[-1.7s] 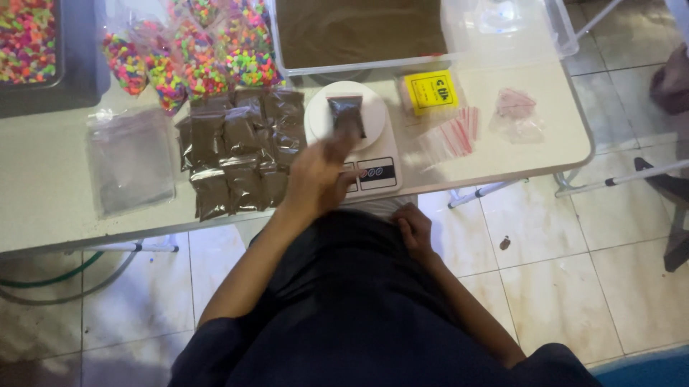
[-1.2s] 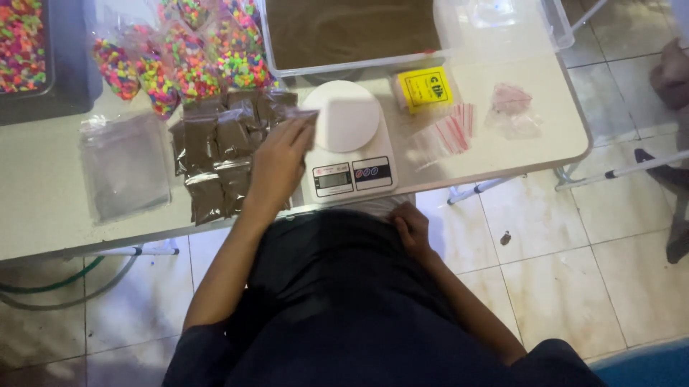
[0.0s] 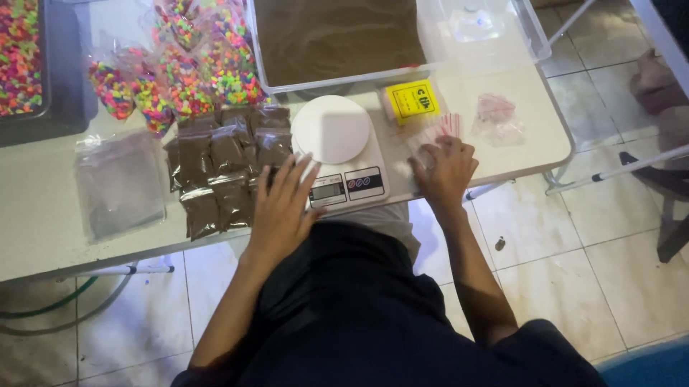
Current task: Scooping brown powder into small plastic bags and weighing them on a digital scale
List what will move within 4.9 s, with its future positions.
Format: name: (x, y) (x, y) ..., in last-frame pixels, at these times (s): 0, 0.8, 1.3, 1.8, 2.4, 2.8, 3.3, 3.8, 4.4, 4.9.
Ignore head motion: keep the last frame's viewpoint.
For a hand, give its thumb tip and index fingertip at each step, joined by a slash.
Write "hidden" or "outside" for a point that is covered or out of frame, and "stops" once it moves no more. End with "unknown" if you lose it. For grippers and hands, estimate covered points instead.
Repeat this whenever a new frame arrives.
small clear zip bag: (433, 140) (431, 153) (354, 189) (346, 190) (349, 195) (341, 195) (344, 197) (342, 199) (312, 198) (304, 186)
left hand: (328, 210)/(319, 166) (369, 204)/(362, 162) (340, 169)/(336, 186) (346, 192)/(341, 176) (345, 193)/(341, 181) (342, 194)/(334, 192) (346, 190)/(344, 190) (340, 187)/(344, 183) (337, 194)/(320, 186) (328, 186)/(312, 160)
right hand: (411, 157)/(425, 150) (436, 147)/(433, 148) (350, 211)/(369, 177) (353, 188)/(355, 189) (343, 201)/(351, 192) (340, 203)/(348, 183) (345, 201)/(350, 194) (342, 207)/(348, 190) (322, 219)/(323, 204) (321, 215)/(317, 195)

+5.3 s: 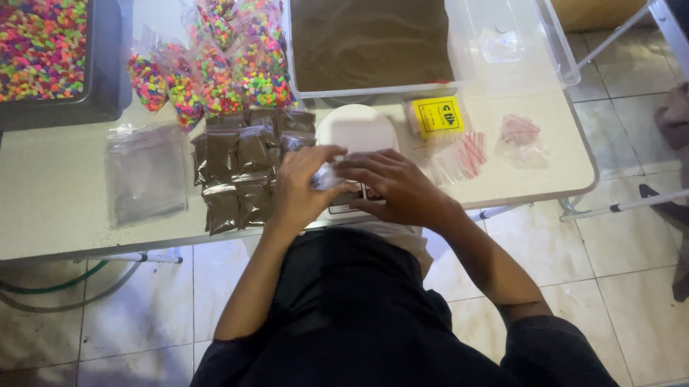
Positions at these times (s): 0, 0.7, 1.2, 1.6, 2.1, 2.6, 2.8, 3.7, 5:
small clear zip bag: (328, 175) (314, 135) (292, 115) (305, 82) (321, 59) (331, 41) (328, 46) (324, 47) (335, 52)
red plastic measuring spoon: (440, 82) (439, 78) (438, 77) (426, 47) (371, 45) (381, 28) (381, 28) (373, 30) (341, 21)
left hand: (357, 188)/(347, 151) (334, 152)/(324, 108) (309, 130)/(292, 91) (322, 99)/(308, 60) (341, 79)/(321, 45) (347, 58)/(332, 25) (344, 63)/(326, 32) (337, 64)/(322, 28) (318, 17)/(356, 28)
right hand: (348, 206)/(341, 178) (415, 54)/(424, 57) (429, 81)/(456, 73) (443, 40)/(442, 28) (381, 43)/(373, 46) (391, 27)/(389, 26) (402, 30)/(394, 13) (383, 28)/(379, 30) (340, 0)/(346, 10)

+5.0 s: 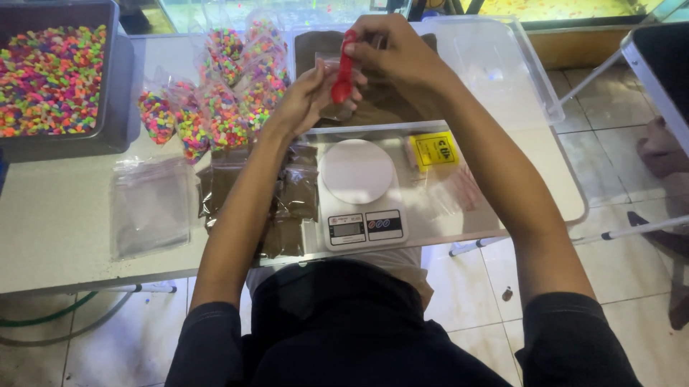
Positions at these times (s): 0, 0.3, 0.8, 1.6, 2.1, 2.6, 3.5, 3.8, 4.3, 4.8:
small clear zip bag: (337, 92) (340, 90) (340, 85) (337, 85) (331, 84) (323, 86) (323, 85) (326, 82) (328, 75) (331, 72)
red plastic measuring spoon: (346, 70) (346, 71) (343, 74) (346, 56) (383, 39) (383, 50) (384, 67) (383, 61) (360, 57) (347, 47)
left hand: (322, 62)/(357, 71) (327, 60)/(363, 71) (334, 61)/(359, 71) (345, 105)/(347, 53) (325, 62)/(352, 62) (319, 62)/(341, 64) (316, 65)/(340, 70) (337, 73)/(336, 57) (347, 83)/(331, 49) (317, 55)/(341, 46)
right hand: (343, 49)/(349, 57) (348, 52)/(348, 52) (341, 64)/(354, 68) (353, 31)/(349, 38) (409, 28)/(402, 17) (391, 72)/(383, 72) (407, 59)/(399, 54) (406, 55)/(399, 51) (382, 46)/(373, 42) (372, 31)/(363, 38)

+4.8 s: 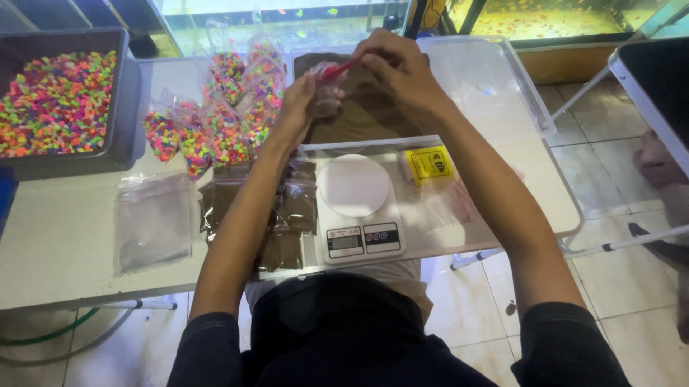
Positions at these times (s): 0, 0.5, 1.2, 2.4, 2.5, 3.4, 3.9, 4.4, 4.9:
small clear zip bag: (326, 92) (329, 100) (311, 97) (328, 100) (328, 99) (339, 122) (342, 120) (347, 120) (345, 155)
red plastic measuring spoon: (340, 69) (346, 72) hidden (361, 86) (351, 90) (355, 96) (353, 98) (354, 108) (361, 148)
left hand: (312, 76)/(336, 68) (317, 82)/(340, 78) (320, 99)/(307, 70) (346, 110)/(328, 79) (345, 107)/(330, 81) (320, 97)/(360, 102) (323, 117)/(358, 98) (363, 149)/(352, 94) (370, 176)/(347, 123)
right hand: (363, 54)/(354, 61) (367, 57)/(357, 56) (352, 102)/(351, 98) (382, 73)/(372, 71) (365, 81)/(356, 76) (372, 71)/(363, 76) (363, 76)/(356, 82) (361, 86)/(352, 92) (376, 136)/(370, 140)

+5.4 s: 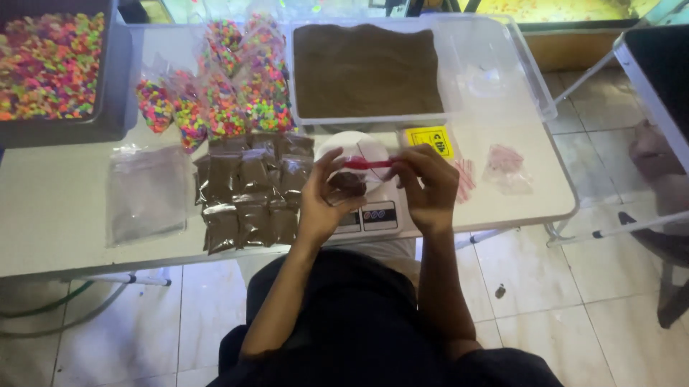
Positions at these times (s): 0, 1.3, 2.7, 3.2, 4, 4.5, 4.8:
small clear zip bag: (350, 180) (347, 186) (347, 192) (318, 171) (320, 169) (318, 170) (324, 171)
red plastic measuring spoon: (370, 164) (363, 177) (380, 162) (406, 145) (405, 100) (387, 104) (371, 103)
left hand: (365, 202)/(336, 150) (371, 206)/(356, 171) (364, 202)/(353, 167) (327, 171)/(321, 149) (351, 171)/(332, 157) (345, 172)/(323, 159) (348, 173)/(336, 158)
right hand: (395, 162)/(391, 160) (383, 168)/(377, 165) (417, 157)/(409, 154) (441, 145)/(433, 141) (420, 95)/(422, 90) (401, 100)/(402, 95) (376, 100)/(380, 96)

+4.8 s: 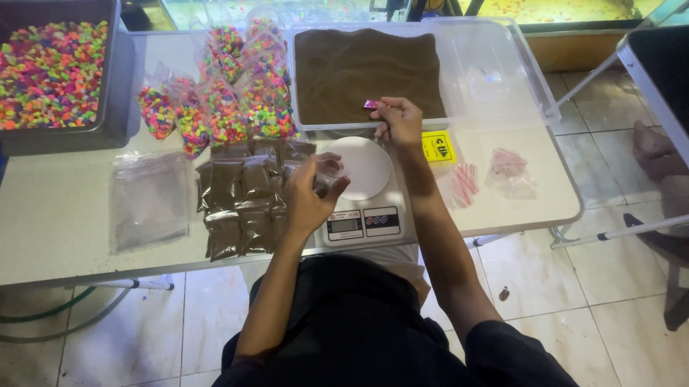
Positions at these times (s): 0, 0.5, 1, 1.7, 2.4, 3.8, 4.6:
small clear zip bag: (327, 175) (320, 173) (324, 173) (338, 138) (344, 153) (349, 183) (345, 183)
red plastic measuring spoon: (374, 105) (388, 104) (412, 110) (397, 107) (370, 143) (362, 178) (362, 176)
left hand: (352, 177)/(339, 161) (343, 175)/(332, 156) (337, 167)/(338, 152) (354, 143)/(343, 127) (363, 157)/(354, 132) (351, 191)/(353, 154) (366, 186)/(359, 164)
right hand: (379, 102)/(383, 98) (401, 104)/(405, 102) (420, 121)/(426, 118) (421, 116)/(420, 111) (390, 145)/(387, 135) (379, 178)/(375, 179) (378, 171)/(377, 167)

